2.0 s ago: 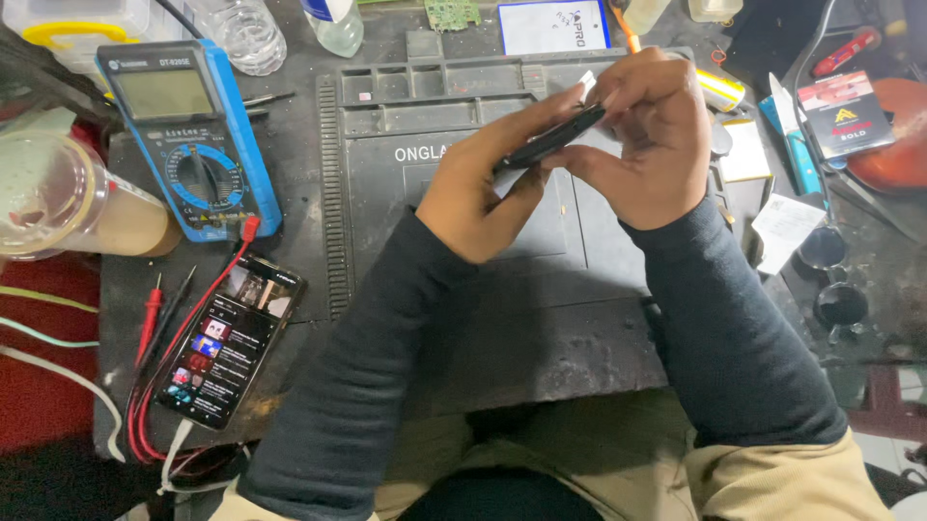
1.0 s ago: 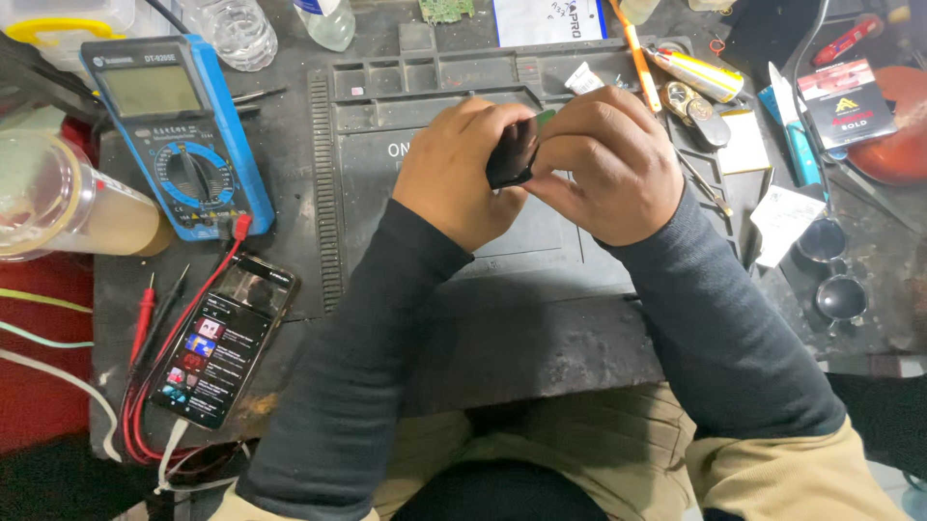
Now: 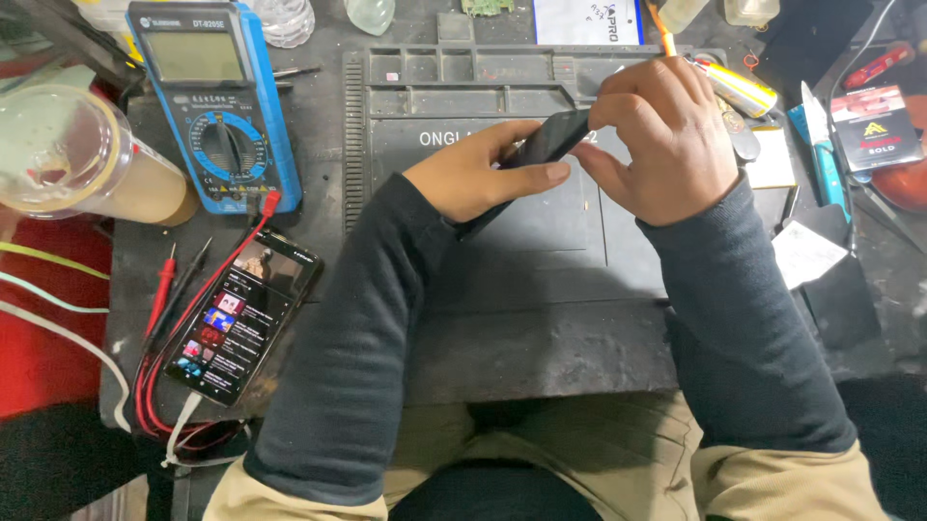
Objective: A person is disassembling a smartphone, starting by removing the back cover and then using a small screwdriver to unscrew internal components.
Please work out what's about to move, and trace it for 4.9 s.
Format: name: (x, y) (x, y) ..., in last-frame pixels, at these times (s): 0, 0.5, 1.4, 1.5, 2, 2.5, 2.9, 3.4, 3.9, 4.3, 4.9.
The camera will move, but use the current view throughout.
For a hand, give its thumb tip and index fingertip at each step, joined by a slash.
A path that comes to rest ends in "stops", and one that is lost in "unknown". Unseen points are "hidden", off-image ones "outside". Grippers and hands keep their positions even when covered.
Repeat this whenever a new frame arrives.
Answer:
black smartphone body: (530, 156) (511, 126) (423, 63) (443, 66) (539, 107) (509, 204) (517, 200) (554, 209) (568, 210) (561, 223) (546, 220)
dark phone back cover: (536, 153) (549, 154) (499, 71) (491, 71) (452, 72) stops
small gray screwdriver: hidden hidden hidden hidden hidden hidden hidden (707, 227) (796, 225) (814, 224) (701, 110)
left hand: (563, 165)/(565, 143) (521, 81)/(529, 119) (378, 48)/(447, 4) (406, 52)/(454, 11) (511, 78)/(509, 61) (520, 115)/(527, 113) (506, 239)/(508, 167) (533, 245)/(533, 177) (570, 239)/(551, 173) (545, 190)/(526, 147) (504, 108)/(471, 153)
right hand: (566, 142)/(598, 117) (627, 100)/(627, 123) (521, 116)/(513, 99) (548, 116)/(521, 84) (539, 168)/(565, 78) (526, 252)/(517, 192) (796, 213)/(808, 205) (695, 235)/(720, 234) (832, 226)/(834, 228) (881, 234)/(860, 220) (710, 112)/(743, 80)

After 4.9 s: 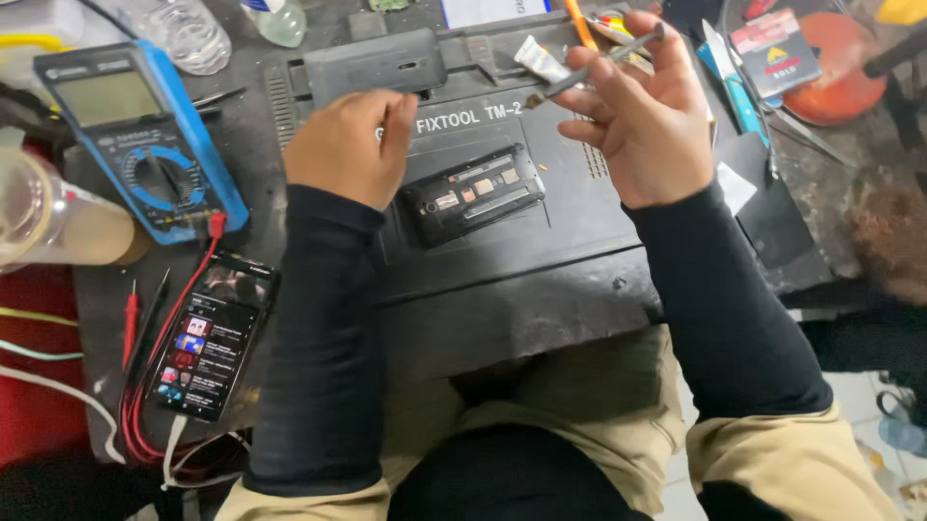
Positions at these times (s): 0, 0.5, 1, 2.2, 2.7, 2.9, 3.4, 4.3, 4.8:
black smartphone body: (474, 194) (474, 194) (474, 194) (455, 75) (495, 66) (493, 65) (482, 76) (474, 83) (476, 101)
small gray screwdriver: (594, 67) (512, 76) (532, 108) (585, 77) (565, 88) (564, 88) (547, 99) (524, 108) (536, 109)
left hand: (410, 95)/(394, 143) (463, 94)/(451, 136) (389, 76)/(410, 93) (437, 88)/(429, 66) (486, 108)/(471, 90) (487, 108)/(469, 86) (474, 105)/(455, 87) (461, 105)/(441, 90) (466, 120)/(462, 101)
right hand: (600, 66)/(626, 32) (510, 85)/(530, 53) (512, 143)/(544, 132) (528, 77)/(547, 76) (506, 89)/(518, 85) (503, 87)/(518, 86) (498, 100)/(514, 61) (526, 90)/(495, 67) (517, 101)/(507, 94)

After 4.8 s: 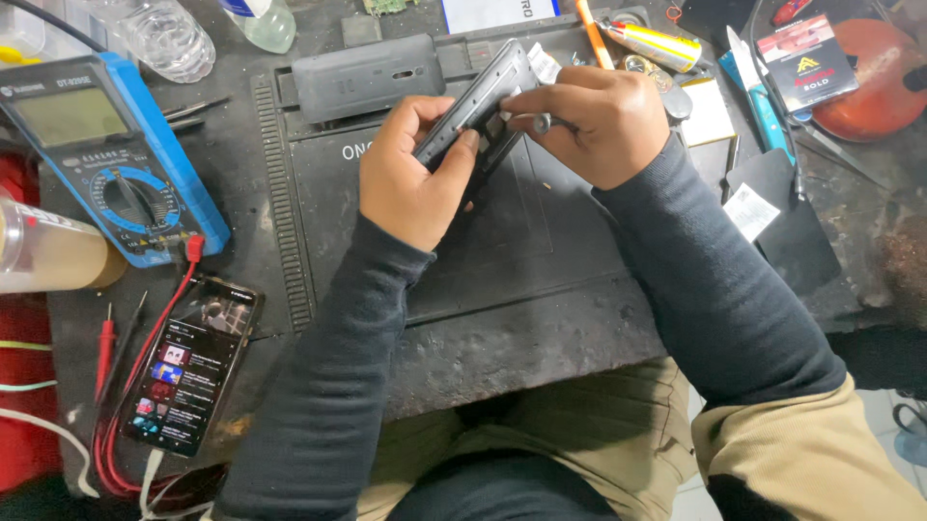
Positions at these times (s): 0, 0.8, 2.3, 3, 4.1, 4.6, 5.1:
black smartphone body: (475, 122) (465, 135) (452, 118) (384, 95) (280, 56) (389, 76) (401, 107)
small gray screwdriver: (543, 123) (522, 144) (522, 142) (543, 179) (404, 35) (594, 56) (542, 107)
small red and white SIM card: hidden hidden (485, 115) (503, 129) hidden hidden hidden
left hand: (466, 138)/(462, 117) (463, 156)/(463, 130) (444, 130)/(439, 104) (369, 96)/(358, 68) (244, 69)/(244, 49) (377, 108)/(404, 62) (363, 92)/(412, 63)
right hand: (523, 115)/(511, 106) (526, 134)/(506, 137) (537, 127)/(499, 105) (506, 129)/(530, 146) (399, 53)/(394, 61) (597, 32)/(587, 55) (534, 109)/(539, 88)

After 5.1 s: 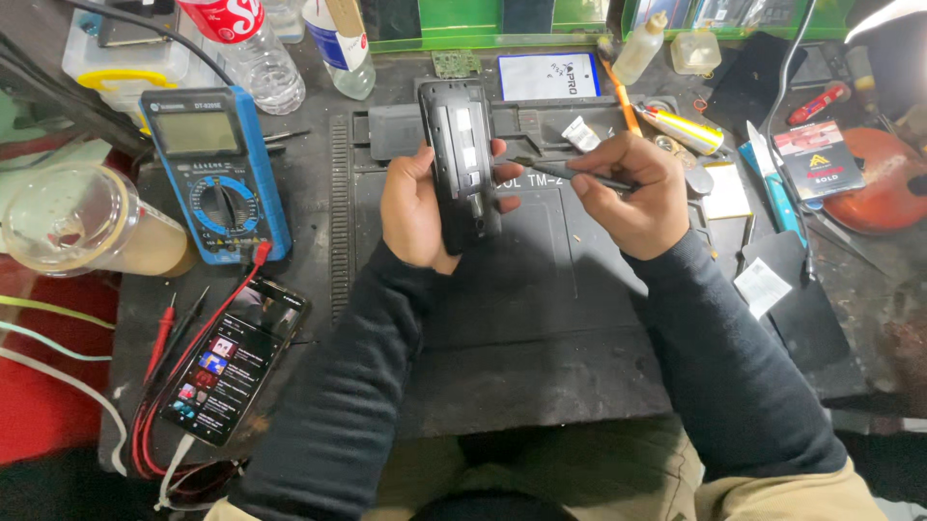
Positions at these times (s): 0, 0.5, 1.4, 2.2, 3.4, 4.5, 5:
black smartphone body: (461, 162) (440, 158) (440, 159) (438, 159) (452, 165) (470, 177) (479, 189)
small gray screwdriver: (579, 175) (522, 242) (519, 243) (517, 244) (524, 247) (546, 161) (553, 191)
left hand: (431, 146)/(473, 127) (408, 139)/(448, 112) (417, 142)/(436, 119) (412, 140)/(432, 115) (433, 147)/(453, 124) (476, 153)/(411, 92) (488, 169)/(482, 125)
right hand: (573, 176)/(578, 160) (503, 241)/(509, 235) (504, 239)/(507, 240) (505, 242)/(511, 242) (507, 245)/(512, 241) (515, 199)/(548, 208) (552, 182)/(554, 182)

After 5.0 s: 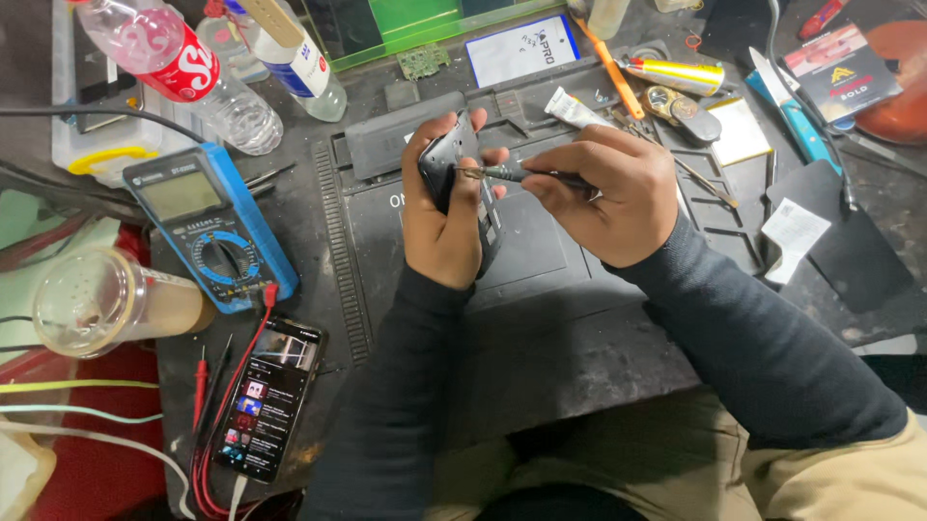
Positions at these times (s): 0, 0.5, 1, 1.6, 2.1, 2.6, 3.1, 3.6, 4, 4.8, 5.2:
black smartphone body: (461, 188) (462, 173) (463, 175) (454, 179) (429, 173) (440, 175) (445, 177) (445, 175) stops
small gray screwdriver: (533, 177) (538, 173) (538, 175) (527, 154) (481, 150) (502, 150) (518, 145) (523, 142) (519, 143) stops
left hand: (464, 166)/(450, 121) (475, 172)/(471, 132) (476, 170)/(478, 130) (468, 171)/(467, 128) (442, 167)/(440, 139) (454, 174)/(450, 138) (459, 177)/(453, 139) (457, 186)/(458, 133) (449, 180)/(454, 132) stops
right hand: (529, 168)/(532, 167) (535, 171)/(536, 162) (538, 176)/(542, 164) (498, 159)/(519, 161) (471, 157)/(467, 150) (479, 163)/(483, 148) (490, 151)/(500, 129) (495, 165)/(505, 133) (493, 171)/(506, 122) (493, 160)/(492, 129) (495, 158)/(491, 130)

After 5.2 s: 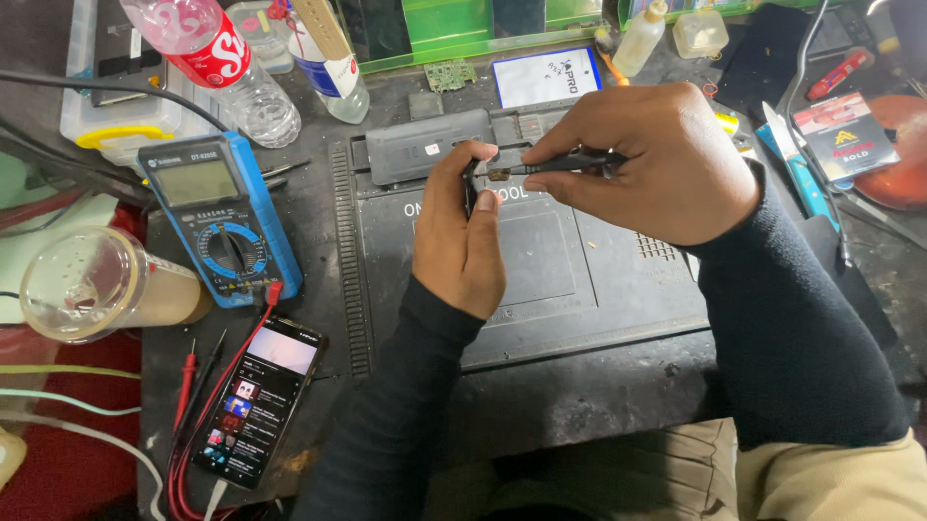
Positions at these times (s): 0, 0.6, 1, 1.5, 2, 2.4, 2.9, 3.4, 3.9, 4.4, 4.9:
black smartphone body: (472, 188) (462, 187) (463, 197) (405, 210) (363, 202) (357, 203) (364, 202) (435, 212) (446, 216) (452, 232) (443, 268)
small gray screwdriver: (553, 165) (544, 167) (555, 155) (525, 125) (456, 123) (441, 127) (424, 133) (493, 164) (540, 160) (566, 200) (571, 187)
left hand: (480, 197)/(488, 150) (472, 192)/(480, 150) (461, 199)/(471, 151) (334, 152)/(368, 140) (270, 155)/(305, 125) (262, 150)/(306, 122) (271, 148)/(314, 121) (363, 175)/(426, 107) (370, 185)/(452, 114) (368, 207)/(468, 132) (372, 239)/(452, 177)
right hand: (530, 182)/(529, 154) (521, 181)/(516, 157) (526, 168)/(523, 149) (544, 132)/(520, 113) (441, 130)/(449, 128) (420, 146)/(431, 149) (413, 143)/(420, 140) (548, 171)/(482, 146) (522, 170)/(524, 155) (543, 206)/(583, 195) (588, 192)/(588, 179)

